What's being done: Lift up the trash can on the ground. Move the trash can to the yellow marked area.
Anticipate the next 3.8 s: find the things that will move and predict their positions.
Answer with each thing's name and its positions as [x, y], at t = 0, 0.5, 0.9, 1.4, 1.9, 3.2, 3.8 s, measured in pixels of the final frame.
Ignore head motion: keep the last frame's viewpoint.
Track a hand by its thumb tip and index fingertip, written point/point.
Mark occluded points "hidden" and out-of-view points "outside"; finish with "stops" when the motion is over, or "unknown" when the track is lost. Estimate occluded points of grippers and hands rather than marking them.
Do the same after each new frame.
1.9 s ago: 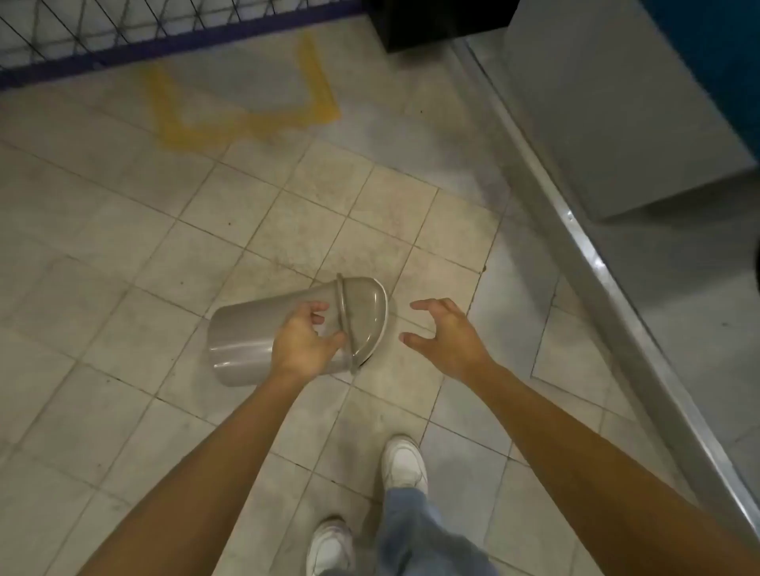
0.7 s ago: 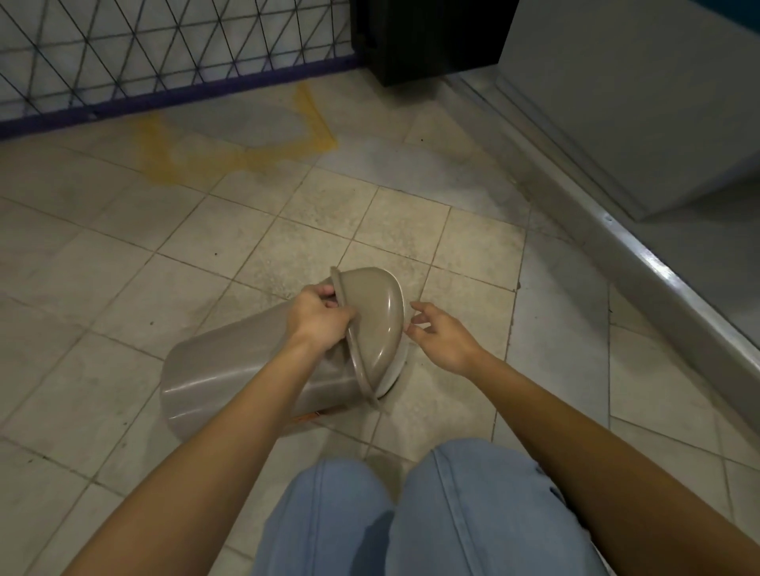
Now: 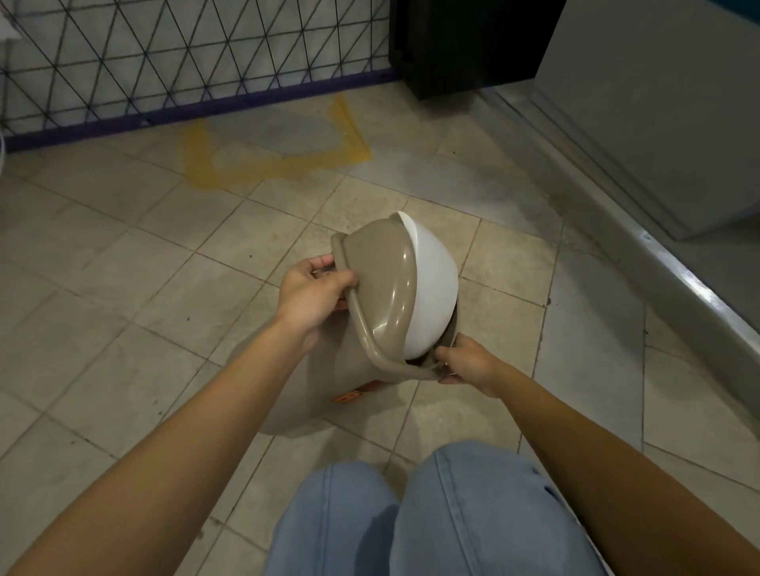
beige trash can with white swing lid: [350, 327] [361, 307] [378, 289] [368, 295] [369, 295] [352, 259] [333, 218]
left hand: [355, 277]/[341, 256] [325, 261]/[314, 245] [305, 275]/[305, 259] [288, 289]/[289, 271] [287, 289]/[271, 261] [342, 321]/[272, 234] [329, 271]/[259, 202]
right hand: [433, 351]/[431, 345] [431, 326]/[439, 323] [436, 312]/[452, 293] [417, 334]/[441, 276] [412, 338]/[450, 253] [385, 310]/[421, 199] [365, 258]/[391, 157]

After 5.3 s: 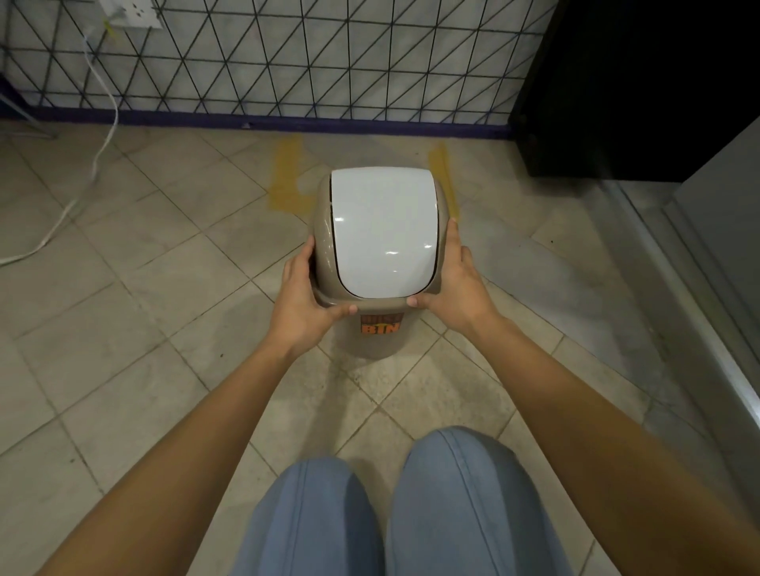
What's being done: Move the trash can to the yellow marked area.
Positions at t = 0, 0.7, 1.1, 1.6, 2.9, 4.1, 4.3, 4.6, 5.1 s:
beige trash can with white swing lid: [380, 258] [389, 226] [373, 206] [363, 179] [368, 120] [369, 90] [370, 87] [367, 78] [368, 61]
left hand: [361, 306]/[315, 233] [368, 270]/[322, 223] [351, 245]/[310, 204] [338, 214]/[296, 179] [339, 148]/[318, 107] [345, 110]/[322, 96] [347, 105]/[319, 89] [348, 95]/[324, 77] [347, 76]/[325, 57]
right hand: [405, 299]/[456, 216] [412, 267]/[443, 222] [397, 245]/[429, 204] [379, 215]/[423, 163] [379, 154]/[418, 90] [382, 113]/[411, 84] [384, 109]/[410, 86] [383, 99]/[409, 77] [380, 80]/[409, 55]

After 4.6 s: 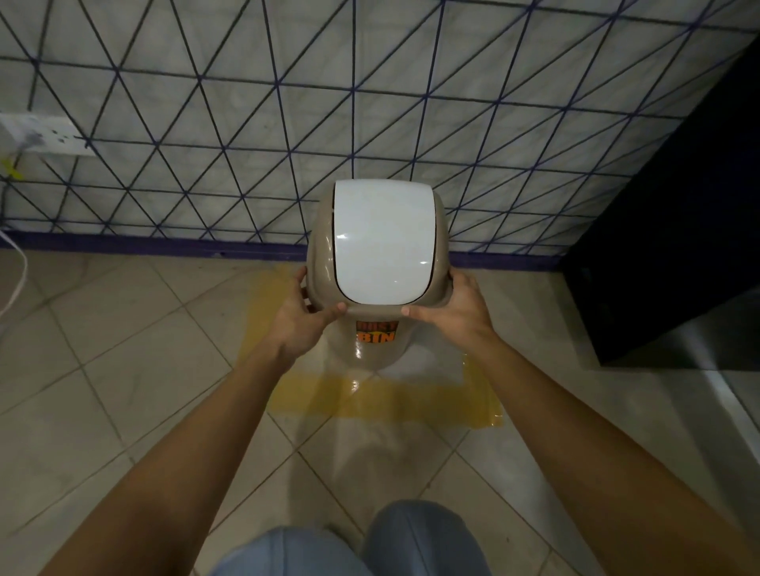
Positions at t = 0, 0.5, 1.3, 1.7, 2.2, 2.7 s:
beige trash can with white swing lid: [378, 270] [379, 234] [379, 226] stops
left hand: [346, 304]/[311, 262] [347, 260]/[315, 223] [348, 251]/[321, 211] [349, 252]/[324, 211] [353, 252]/[328, 212] [351, 253]/[322, 221]
right hand: [401, 309]/[440, 262] [396, 268]/[440, 222] [403, 259]/[434, 213] stops

